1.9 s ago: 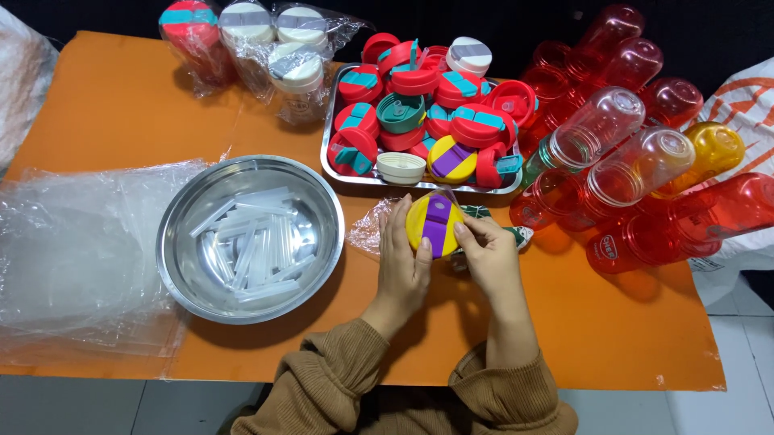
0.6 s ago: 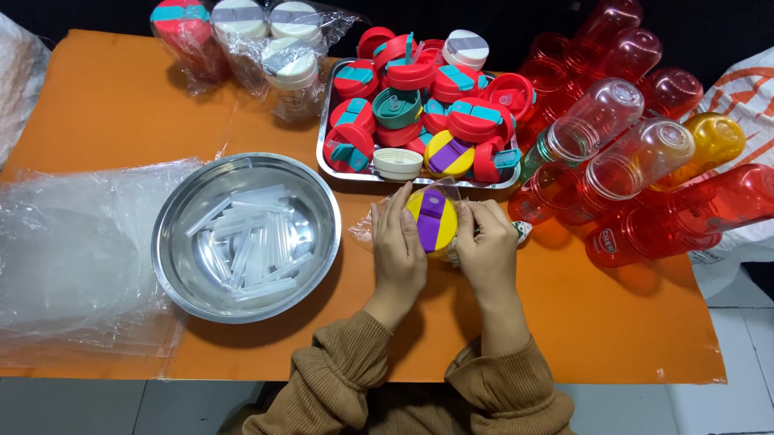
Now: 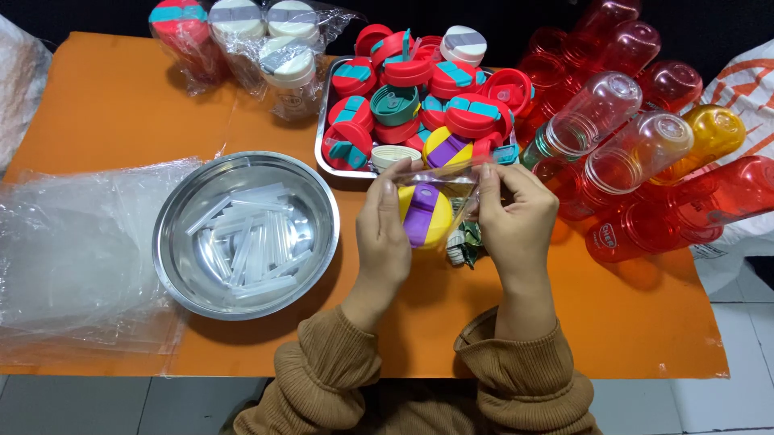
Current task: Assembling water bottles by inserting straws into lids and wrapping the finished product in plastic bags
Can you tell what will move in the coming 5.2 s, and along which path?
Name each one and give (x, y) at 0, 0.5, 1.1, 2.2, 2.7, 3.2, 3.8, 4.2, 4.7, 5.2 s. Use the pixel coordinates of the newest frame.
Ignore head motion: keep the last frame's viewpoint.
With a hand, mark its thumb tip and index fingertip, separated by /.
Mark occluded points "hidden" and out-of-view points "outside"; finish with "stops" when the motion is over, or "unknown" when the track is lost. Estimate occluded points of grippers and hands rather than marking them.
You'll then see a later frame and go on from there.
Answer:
yellow bottle with yellow and purple lid: (422, 216) (413, 216) (411, 216) (437, 233) (435, 228) (435, 225) (434, 227) stops
clear plastic bag: (435, 193) (426, 195) (416, 205) (449, 221) (432, 214) (438, 213) (434, 217) (436, 210) (438, 212) (439, 215)
left hand: (384, 184)/(410, 161) (380, 181)/(400, 157) (342, 194)/(398, 167) (433, 212)/(417, 201) (394, 204)/(421, 175) (418, 208)/(407, 206) (407, 203)/(410, 203) (388, 193)/(403, 192) (405, 195)/(419, 207) (413, 205)/(415, 203)
right hand: (488, 163)/(475, 172) (471, 175)/(454, 179) (425, 279)/(424, 244) (448, 235)/(491, 210) (471, 213)/(474, 203) (491, 208)/(484, 203) (486, 214)/(483, 211) (488, 212)/(474, 209) (471, 212)/(464, 215) (487, 209)/(470, 212)

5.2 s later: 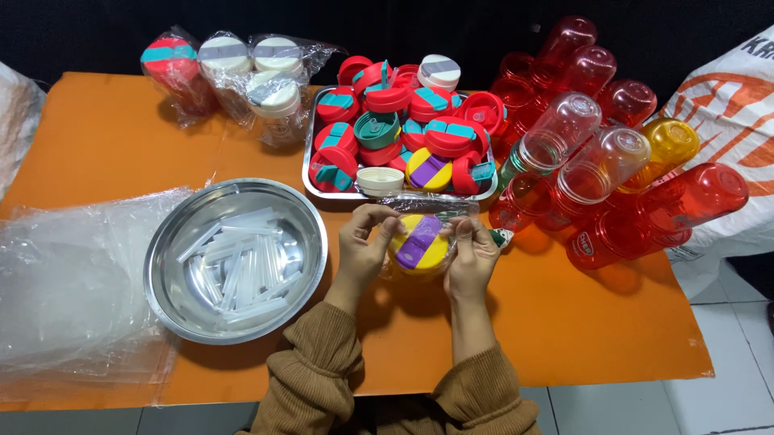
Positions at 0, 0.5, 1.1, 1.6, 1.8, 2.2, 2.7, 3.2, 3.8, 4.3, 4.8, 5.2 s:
yellow bottle with yellow and purple lid: (420, 244) (420, 246) (421, 248) (419, 248) (418, 247) (417, 247) (417, 249) (413, 246) (415, 228) (415, 228) (414, 232) (259, 170)
clear plastic bag: (422, 227) (420, 237) (422, 235) (422, 234) (422, 235) (417, 245) (417, 249) (413, 245) (415, 228) (416, 227) (415, 232) (270, 173)
left hand: (395, 219)/(398, 217) (407, 225)/(390, 206) (399, 220)/(391, 232) (398, 214)/(390, 227) (399, 214)/(387, 231) (383, 219)/(377, 242) (384, 227)/(379, 243) (374, 210)/(377, 198) (390, 220)/(398, 203) (385, 222)/(396, 205) (426, 254)/(391, 215) (320, 233)/(247, 132)
right hand: (467, 220)/(452, 224) (465, 227)/(449, 225) (474, 220)/(458, 247) (464, 219)/(455, 234) (461, 217)/(457, 237) (449, 220)/(454, 246) (450, 223)/(455, 247) (394, 266)/(438, 222) (403, 245)/(440, 208) (403, 239)/(439, 208) (433, 242)/(451, 212) (287, 194)/(323, 135)

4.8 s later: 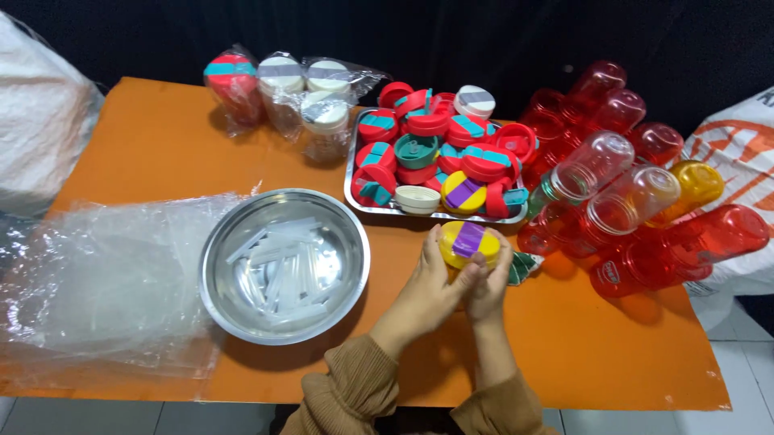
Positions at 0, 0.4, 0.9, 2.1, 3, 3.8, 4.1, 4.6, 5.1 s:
yellow bottle with yellow and purple lid: (468, 245) (350, 180) (258, 119) (268, 115) (271, 118) (301, 126) stops
clear plastic bag: (468, 245) (346, 182) (254, 119) (263, 115) (268, 119) (301, 128) stops
left hand: (479, 267)/(438, 229) (379, 241)/(322, 144) (275, 160)/(247, 97) (276, 150)/(263, 106) (277, 157)/(269, 154) (452, 223)/(441, 181) (539, 256)/(543, 225) (714, 277)/(710, 239) (768, 276)/(706, 226)
right hand: (477, 256)/(489, 230) (361, 203)/(388, 152) (264, 149)/(285, 104) (277, 128)/(295, 103) (282, 144)/(291, 100) (444, 217)/(454, 192) (540, 256)/(549, 239) (723, 286)/(753, 275) (735, 259)/(747, 246)

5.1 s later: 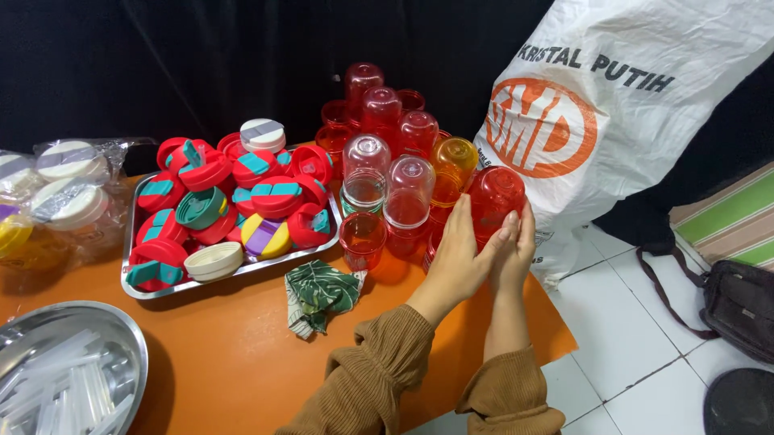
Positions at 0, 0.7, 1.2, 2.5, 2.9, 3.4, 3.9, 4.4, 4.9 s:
red translucent bottle: (495, 205) (376, 273) (234, 305) (192, 306) (208, 312) (196, 315) (184, 307) (167, 312) (206, 289)
green leaf-patterned cloth: (322, 294) (322, 294) (320, 285) (204, 303) (212, 289) (205, 294) (203, 313) (199, 312) (225, 299)
left hand: (510, 232)/(468, 197) (364, 293)/(326, 258) (217, 296)/(222, 274) (166, 298)/(183, 270) (189, 299)/(205, 275) (180, 300)/(201, 276) (166, 302)/(212, 279) (140, 300)/(191, 288) (193, 290)/(223, 275)
right hand: (512, 214)/(523, 197) (368, 318)/(434, 265) (295, 308)/(297, 280) (211, 349)/(196, 320) (221, 330)/(205, 305) (215, 336)/(196, 315) (197, 365)/(177, 349) (198, 365)/(180, 339) (210, 348)/(196, 331)

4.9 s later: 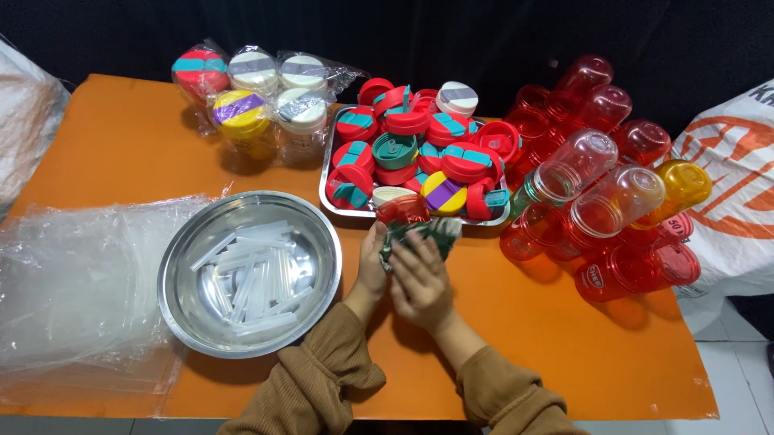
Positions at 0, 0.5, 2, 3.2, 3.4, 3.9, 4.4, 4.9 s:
red translucent bottle: (400, 224) (387, 234) (381, 238) (391, 230) (391, 239) (389, 231) stops
left hand: (381, 220)/(401, 215) (358, 219)/(391, 207) (342, 220)/(380, 207) (380, 223)/(402, 214) (367, 221)/(402, 213) (384, 224)/(391, 214) (368, 219)/(401, 217) (378, 225)/(395, 207)
right hand: (391, 275)/(387, 257) (412, 267)/(409, 242) (399, 281)/(400, 256) (388, 278)/(378, 259) (409, 270)/(400, 243) (398, 270)/(394, 247) (391, 274)/(388, 249) (386, 276)/(383, 252)

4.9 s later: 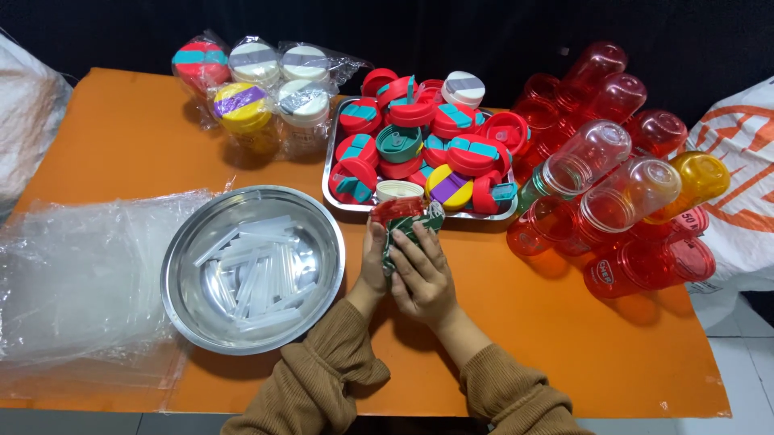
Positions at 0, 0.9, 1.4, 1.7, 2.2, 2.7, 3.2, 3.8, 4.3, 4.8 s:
green leaf-patterned cloth: (410, 231) (403, 260) (406, 257) (413, 263) (408, 268) (413, 245) (402, 251) (401, 250) (408, 273) (412, 273)
left hand: (382, 221)/(399, 203) (358, 220)/(400, 204) (376, 222)/(390, 208) (386, 222)/(400, 203) (393, 221)/(410, 215) (401, 225)/(401, 203) (372, 225)/(409, 215) (372, 225)/(407, 207) (365, 228)/(402, 209) (371, 221)/(397, 203)
right hand: (390, 274)/(388, 249) (404, 274)/(406, 245) (402, 275)/(406, 249) (426, 263)/(430, 232) (413, 271)/(413, 250) (405, 278)/(406, 251) (401, 287)/(391, 259) (394, 285)/(384, 265) (412, 276)/(412, 245) (424, 264)/(424, 228)

